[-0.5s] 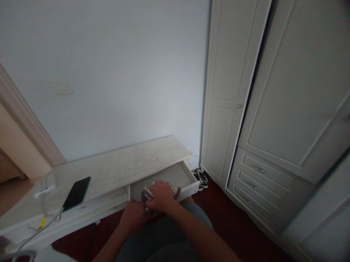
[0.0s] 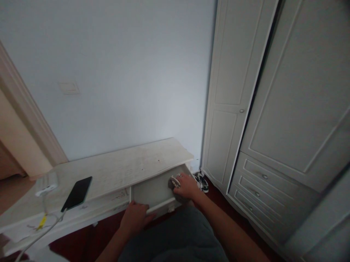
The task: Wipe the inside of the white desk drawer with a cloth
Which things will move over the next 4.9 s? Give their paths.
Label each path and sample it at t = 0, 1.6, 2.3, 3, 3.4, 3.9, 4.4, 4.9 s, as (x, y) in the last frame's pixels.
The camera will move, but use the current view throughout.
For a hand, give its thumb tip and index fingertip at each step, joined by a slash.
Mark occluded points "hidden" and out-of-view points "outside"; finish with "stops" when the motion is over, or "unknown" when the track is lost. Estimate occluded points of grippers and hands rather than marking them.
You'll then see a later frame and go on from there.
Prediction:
grey and beige cloth: (175, 183) (151, 197) (160, 193) (175, 184) (150, 198) (178, 184) (148, 199) (173, 187)
right hand: (174, 189)/(176, 183) (149, 208)/(152, 195) (159, 199)/(163, 191) (175, 191)/(176, 185) (149, 207)/(153, 196) (177, 191)/(178, 185) (146, 208)/(150, 197) (172, 193)/(173, 187)

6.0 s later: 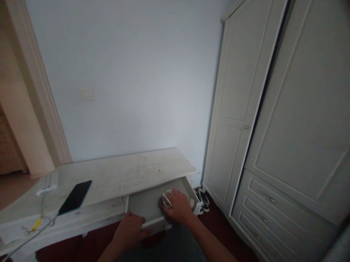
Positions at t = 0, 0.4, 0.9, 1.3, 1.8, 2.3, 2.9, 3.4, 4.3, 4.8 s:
grey and beige cloth: (165, 203) (146, 210) (173, 199) (146, 212) (169, 202) (159, 206) (146, 209) (171, 200) (165, 202) (150, 208)
right hand: (161, 208)/(165, 201) (143, 218)/(148, 207) (173, 206)/(175, 197) (143, 223)/(149, 208) (167, 209)/(170, 201) (159, 213)/(162, 203) (144, 219)/(149, 207) (170, 207)/(172, 199) (165, 209)/(167, 201) (149, 215)/(153, 204)

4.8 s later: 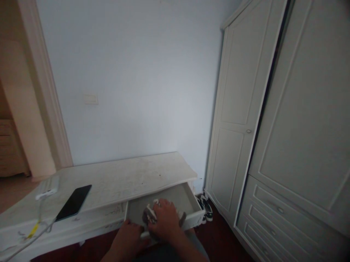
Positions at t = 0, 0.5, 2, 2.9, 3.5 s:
grey and beige cloth: (150, 215) (178, 203) (155, 214) (177, 204) (154, 215)
right hand: (149, 223)/(154, 211) (177, 211)/(178, 203) (153, 220)/(158, 212) (177, 212)/(178, 204) (151, 224)/(156, 211)

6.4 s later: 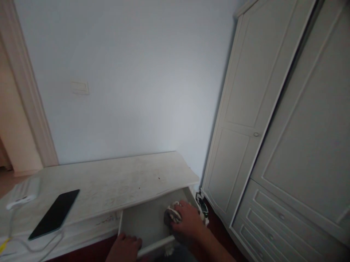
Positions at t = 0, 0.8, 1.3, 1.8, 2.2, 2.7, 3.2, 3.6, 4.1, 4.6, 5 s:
grey and beige cloth: (172, 215) (151, 220) (169, 213) (134, 226) (177, 210) (131, 225) (174, 209) (133, 227) (178, 209) (139, 226) (182, 207)
right hand: (168, 227)/(171, 217) (148, 235)/(154, 219) (171, 225)/(170, 208) (131, 243)/(135, 222) (178, 216)/(177, 206) (130, 240)/(135, 221) (179, 217)/(178, 204) (133, 243)/(136, 225) (179, 218)/(178, 205) (134, 246)/(139, 222) (184, 216)/(182, 204)

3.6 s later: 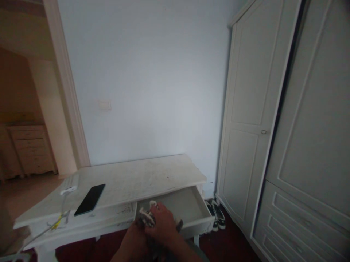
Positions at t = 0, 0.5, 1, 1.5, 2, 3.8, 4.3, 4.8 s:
grey and beige cloth: (147, 218) (187, 206) (151, 217) (191, 204) (151, 218) (148, 217) (175, 209) (158, 211)
left hand: (158, 246)/(161, 236) (157, 241)/(151, 239) (155, 245)/(158, 235) (156, 243)/(151, 239) (155, 245)/(155, 239) (152, 246)/(157, 234) (148, 249)/(152, 228) (156, 242)/(163, 206)
right hand: (146, 230)/(149, 216) (188, 214)/(186, 202) (148, 233)/(151, 214) (192, 212)/(191, 201) (150, 231)/(153, 214) (145, 234)/(149, 215) (173, 216)/(174, 206) (153, 233)/(157, 198)

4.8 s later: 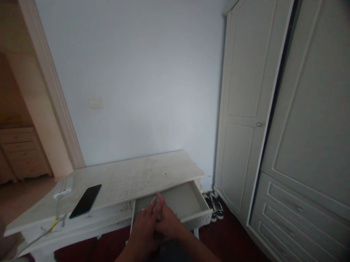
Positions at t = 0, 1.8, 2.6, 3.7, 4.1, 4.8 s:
grey and beige cloth: (156, 207) (123, 241) (168, 239) (163, 242) (196, 226) (189, 228)
left hand: (155, 236)/(161, 202) (127, 246)/(114, 242) (170, 247)/(175, 246) (158, 244)/(165, 237) (211, 234)/(208, 231) unknown
right hand: (151, 228)/(154, 194) (187, 205)/(189, 212) (187, 206)/(189, 213) (190, 205)/(190, 202) (192, 208)/(190, 204) (191, 205)/(191, 206)

